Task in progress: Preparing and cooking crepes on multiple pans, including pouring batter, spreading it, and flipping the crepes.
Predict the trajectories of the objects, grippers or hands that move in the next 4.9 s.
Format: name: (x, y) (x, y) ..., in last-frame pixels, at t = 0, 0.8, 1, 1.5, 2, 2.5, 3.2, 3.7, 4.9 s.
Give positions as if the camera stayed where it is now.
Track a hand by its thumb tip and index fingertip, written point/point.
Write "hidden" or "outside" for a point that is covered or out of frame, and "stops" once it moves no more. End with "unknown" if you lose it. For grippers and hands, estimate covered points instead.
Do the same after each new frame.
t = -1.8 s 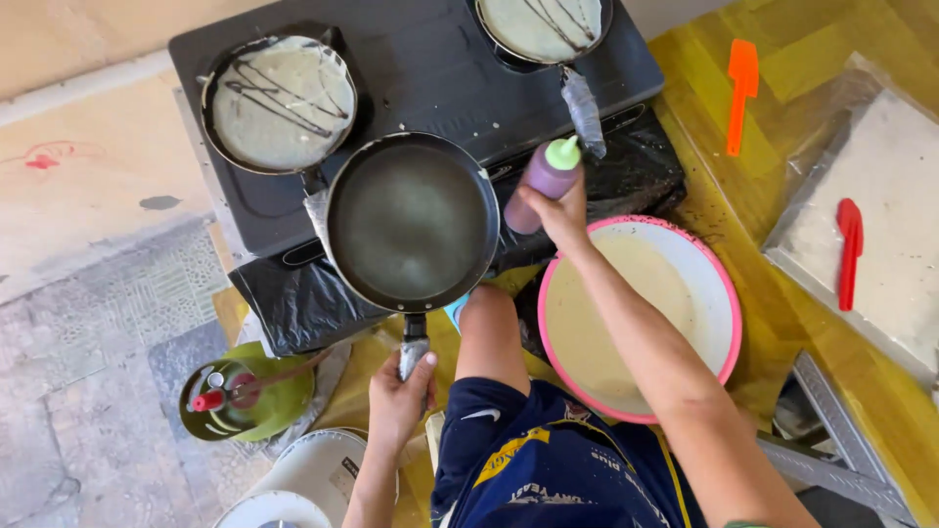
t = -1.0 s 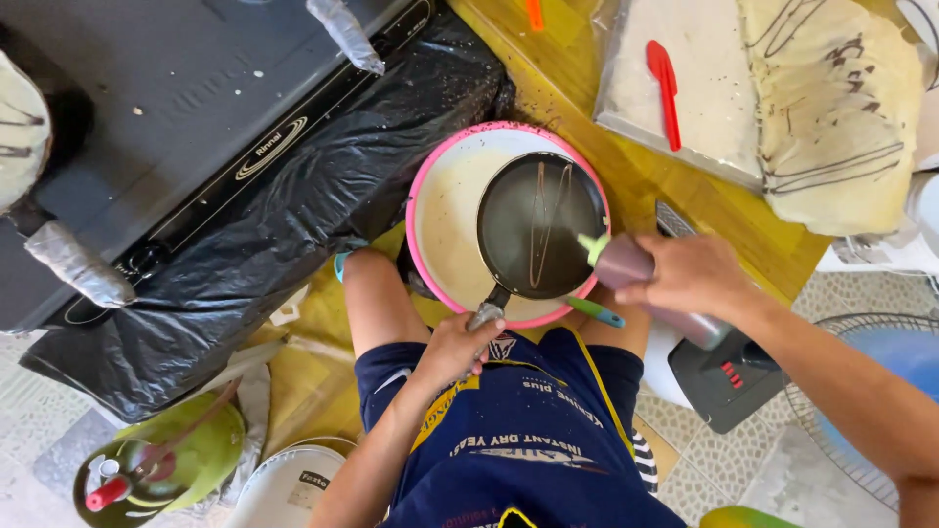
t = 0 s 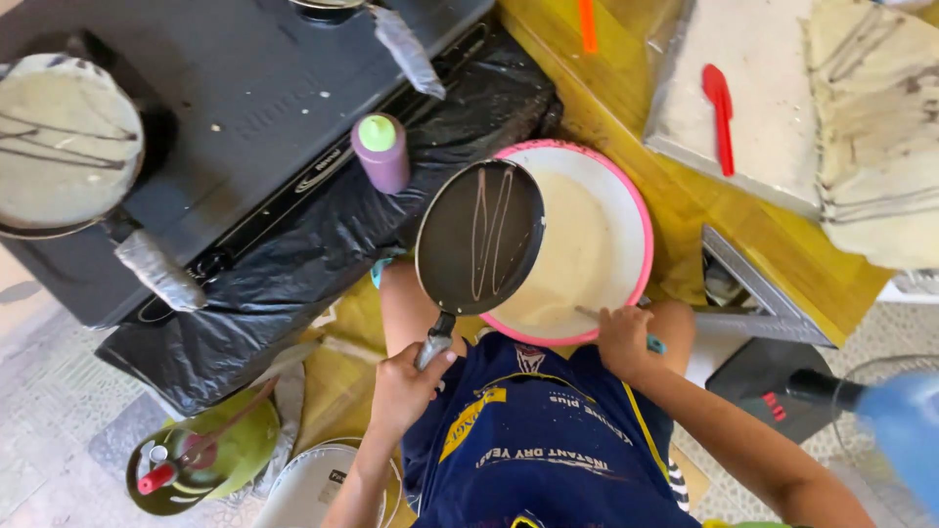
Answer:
black crepe pan with wrapped handle: (480, 238) (538, 217) (550, 220) (516, 193) (600, 199) (626, 237) (570, 223) (575, 245) outside
black crepe pan with wrapped handle: (329, 4) (329, 4) (329, 4) (329, 4) (329, 4) (329, 4) (329, 4) (329, 4) outside
ladle with green handle: (605, 320) (664, 283) (638, 257) (652, 206) (649, 240) (706, 244) (676, 268) (605, 322) (625, 334)
left hand: (453, 353)/(434, 375) (485, 292)/(458, 306) (497, 284)/(484, 307) (479, 284)/(490, 309) (552, 260)/(549, 290) (552, 320)/(538, 333) (509, 308)/(480, 310) (486, 307)/(472, 301) (419, 37)/(430, 59)
right hand: (587, 332)/(610, 311) (711, 322)/(714, 301) (689, 304)/(689, 278) (695, 260)/(689, 234) (689, 299)/(691, 274) (716, 310)/(734, 285) (704, 322)/(712, 302) (616, 342)/(623, 337) outside

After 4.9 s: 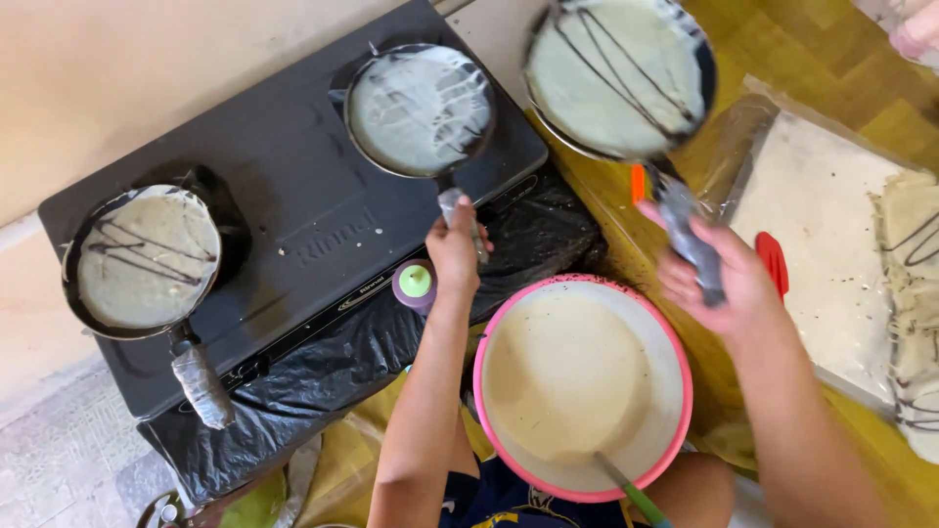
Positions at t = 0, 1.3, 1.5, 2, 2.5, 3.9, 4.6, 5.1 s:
black crepe pan with wrapped handle: (420, 111) (400, 127) stops
black crepe pan with wrapped handle: (619, 76) outside (935, 178) (292, 328) (451, 395) (264, 363) (573, 387) (575, 382)
squeeze bottle with green cap: (417, 286) (417, 286) (417, 286) (417, 286) (575, 435) (414, 293) (406, 296) (406, 296)
ladle with green handle: (622, 481) (622, 481) (622, 481) (622, 481) (622, 481) hidden (700, 468) (677, 465)
left hand: (463, 202)/(471, 218) (534, 350)/(556, 361) (625, 407)/(611, 373) (347, 486)/(345, 491) (432, 502)/outside (343, 524)/(346, 527) (497, 448)/(463, 446) (510, 431)/(493, 450)
right hand: (681, 229)/(635, 208) outside (877, 303)/(894, 310) (425, 337)/(459, 302) (534, 435)/(567, 372) (401, 330)/(433, 274) (746, 490)/(747, 495) outside/(751, 495)

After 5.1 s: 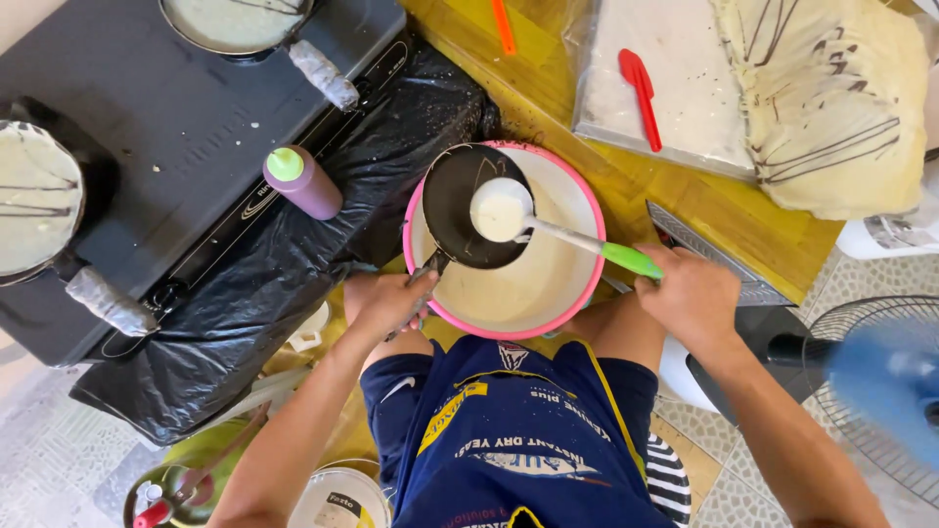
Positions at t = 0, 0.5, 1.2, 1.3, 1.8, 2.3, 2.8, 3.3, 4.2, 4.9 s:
black crepe pan with wrapped handle: (477, 207) (437, 181) (520, 209) (521, 218) (533, 204) (548, 203) (503, 212) (507, 230) (397, 98) (11, 198)
black crepe pan with wrapped handle: (29, 201) (29, 201) (29, 201) (29, 201) (29, 201) (29, 201) (29, 201) (29, 201) outside (580, 66)
ladle with green handle: (569, 236) (551, 182) (566, 200) (570, 204) (610, 203) (586, 207) (575, 275) (547, 308) hidden (588, 316)
left hand: (436, 274)/(429, 300) (412, 271)/(424, 300) (487, 252)/(481, 281) (487, 264)/(478, 290) (491, 293)/(485, 314) (498, 292)/(495, 316) (425, 300)/(400, 298) (417, 298)/(418, 302) (327, 256)/(337, 266) (46, 293)/(124, 275)
right hand: (640, 279)/(640, 252) (623, 235)/(611, 204) (619, 259)/(623, 227) (619, 260)/(624, 232) (658, 271)/(666, 237) (632, 269)/(638, 237) (613, 307)/(613, 288) (546, 320)/(590, 329) (18, 262)/(40, 277) (644, 194)/(605, 171)

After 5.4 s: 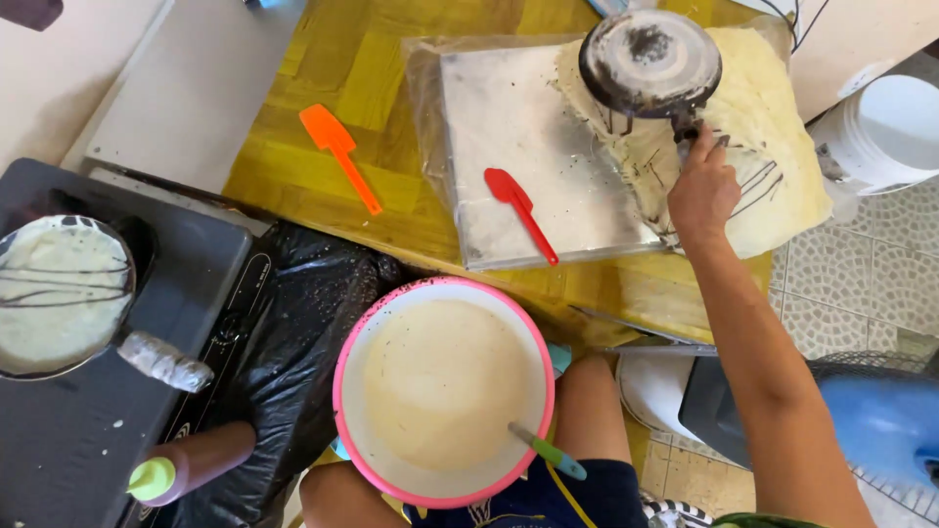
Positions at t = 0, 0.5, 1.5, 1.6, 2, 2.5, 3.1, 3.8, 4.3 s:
black crepe pan with wrapped handle: (650, 63) (619, 34) outside outside (467, 434) (475, 416) outside (409, 404) (402, 386)
squeeze bottle with green cap: (194, 461) (194, 461) (248, 436) (327, 422) (536, 442) (609, 491) (212, 447) stops
ladle with green handle: (543, 447) (543, 447) (543, 447) (543, 447) (543, 447) (543, 447) (543, 447) (538, 407) (533, 435)
right hand: (689, 175)/(709, 127) (658, 166)/(682, 113) (251, 459)/(254, 393) (333, 429)/(333, 377) (529, 481)/(535, 417) (559, 510)/(577, 435) (205, 495)/(208, 418) (579, 406)/(577, 402) (631, 450)/(606, 413)

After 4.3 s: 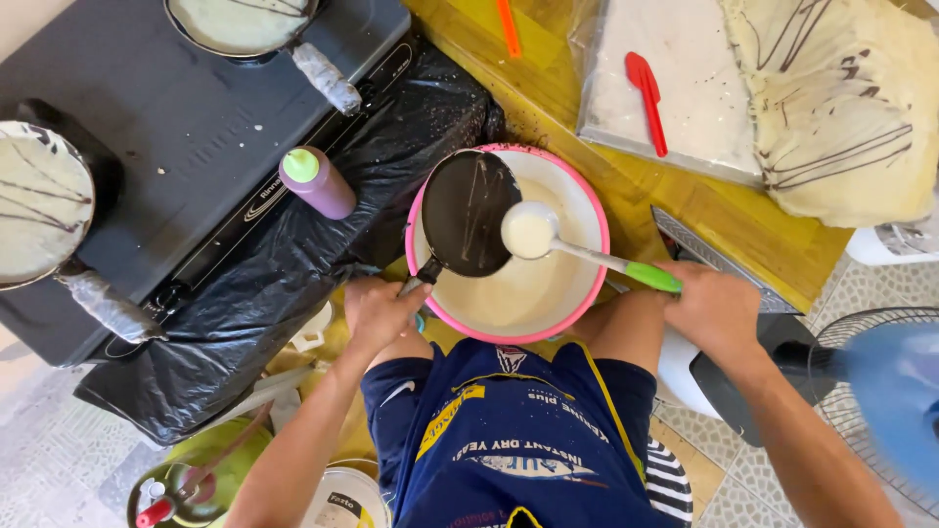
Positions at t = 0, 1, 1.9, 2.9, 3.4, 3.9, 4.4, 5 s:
black crepe pan with wrapped handle: (242, 19) (242, 19) (242, 19) (242, 19) (242, 19) outside (752, 36) (845, 18)
black crepe pan with wrapped handle: (471, 213) (462, 148) (559, 215) (507, 231) (469, 224) outside outside outside
ladle with green handle: (593, 255) (557, 214) (608, 217) (556, 319) (575, 329) stops
left hand: (431, 290)/(411, 306) (474, 269)/(481, 287) (502, 315)/(497, 333) (450, 312)/(431, 319) (456, 313)/(439, 328) (331, 70)/(349, 93) (291, 84)/(314, 95) (355, 137)/(391, 161)
right hand: (668, 297)/(657, 267) (639, 273)/(626, 244) (648, 283)/(660, 248) (564, 328)/(575, 331) (333, 83)/(359, 68) (521, 14)/(485, 10) (750, 167)/(735, 148) (844, 147)/(874, 102)

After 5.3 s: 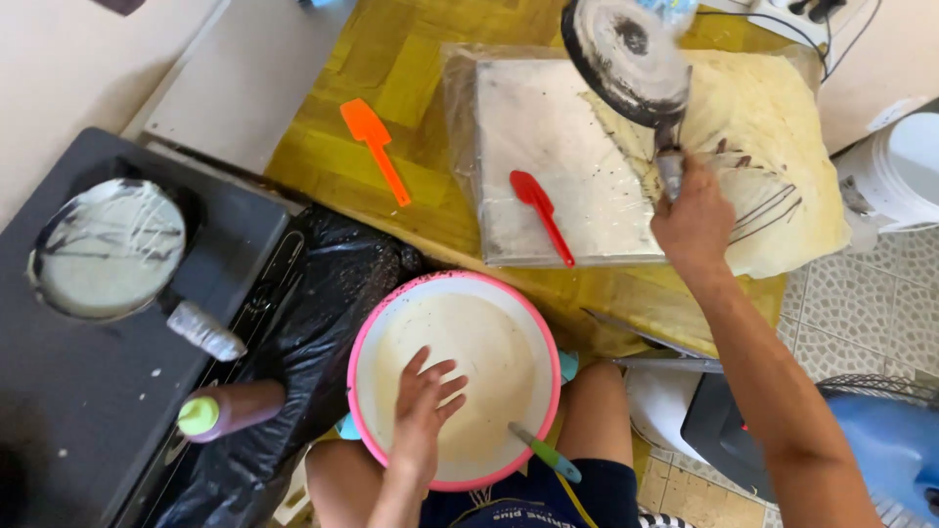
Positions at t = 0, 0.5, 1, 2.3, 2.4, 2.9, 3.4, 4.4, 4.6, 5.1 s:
black crepe pan with wrapped handle: (625, 59) (81, 482) outside outside outside (385, 361) (701, 485) (513, 384) (407, 411) (383, 421)
squeeze bottle with green cap: (232, 409) (237, 407) (243, 406) (286, 383) (239, 409) stops
red spatula: (541, 213) (541, 213) (541, 213) (541, 213) (541, 213) (551, 199) outside (626, 357) (559, 240) (547, 220)
left hand: (429, 375)/(427, 350) outside/(298, 522) outside outside outside (395, 504)/(399, 522) outside outside outside outside
right hand: (664, 204)/(679, 165) (278, 519)/outside (228, 420)/(247, 360) (268, 419)/(284, 349) (246, 438)/(256, 362) (575, 234)/(570, 216) outside (641, 403)/(647, 375) (580, 285)/(578, 260) (560, 436)/(562, 441)

